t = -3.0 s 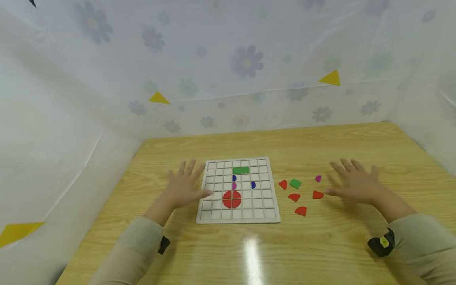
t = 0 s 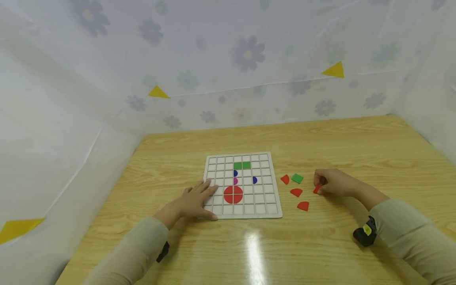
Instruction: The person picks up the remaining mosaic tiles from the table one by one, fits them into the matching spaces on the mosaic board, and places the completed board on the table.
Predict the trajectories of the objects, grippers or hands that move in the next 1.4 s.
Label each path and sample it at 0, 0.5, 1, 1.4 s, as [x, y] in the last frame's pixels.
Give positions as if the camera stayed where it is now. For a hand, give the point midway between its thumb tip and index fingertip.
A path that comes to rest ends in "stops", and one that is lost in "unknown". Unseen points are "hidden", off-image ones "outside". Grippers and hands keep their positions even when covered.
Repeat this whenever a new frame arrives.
red quarter-circle tile: [318, 188] [316, 186] [305, 178] [295, 177]
right hand: [319, 189] [317, 187] [306, 180] [297, 178]

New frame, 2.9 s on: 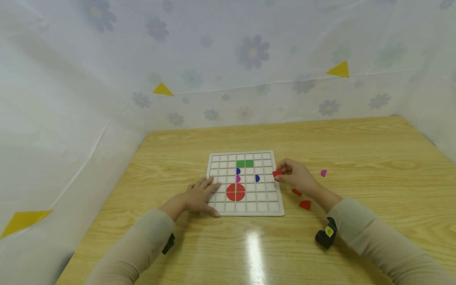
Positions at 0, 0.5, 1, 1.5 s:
red quarter-circle tile: [278, 173] [272, 175] [265, 180] [262, 184]
right hand: [278, 174] [274, 175] [268, 179] [264, 182]

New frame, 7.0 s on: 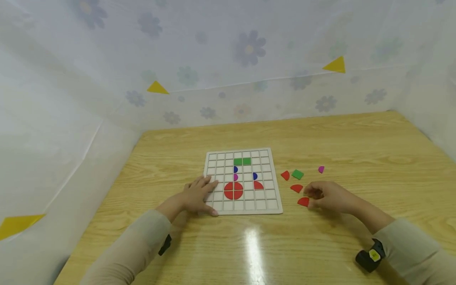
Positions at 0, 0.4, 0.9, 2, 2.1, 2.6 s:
red quarter-circle tile: [304, 202] [304, 201] [304, 200] [292, 193] [289, 192] [280, 188]
right hand: [307, 200] [305, 202] [305, 202] [295, 192] [292, 192] [282, 188]

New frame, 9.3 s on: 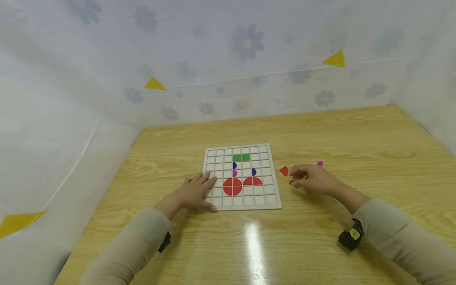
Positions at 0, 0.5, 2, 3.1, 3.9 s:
red quarter-circle tile: [292, 182] [292, 182] [296, 183] [291, 182] [282, 185]
right hand: [293, 180] [300, 182] [298, 185] [290, 183] [285, 184]

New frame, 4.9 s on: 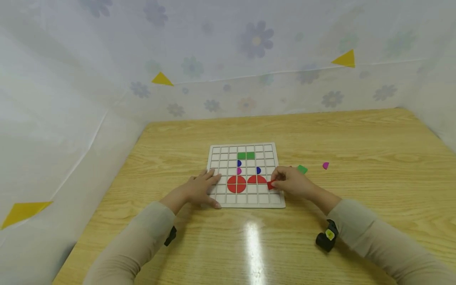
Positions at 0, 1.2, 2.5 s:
red quarter-circle tile: [271, 185] [262, 188] [261, 189]
right hand: [274, 183] [266, 187] [262, 187]

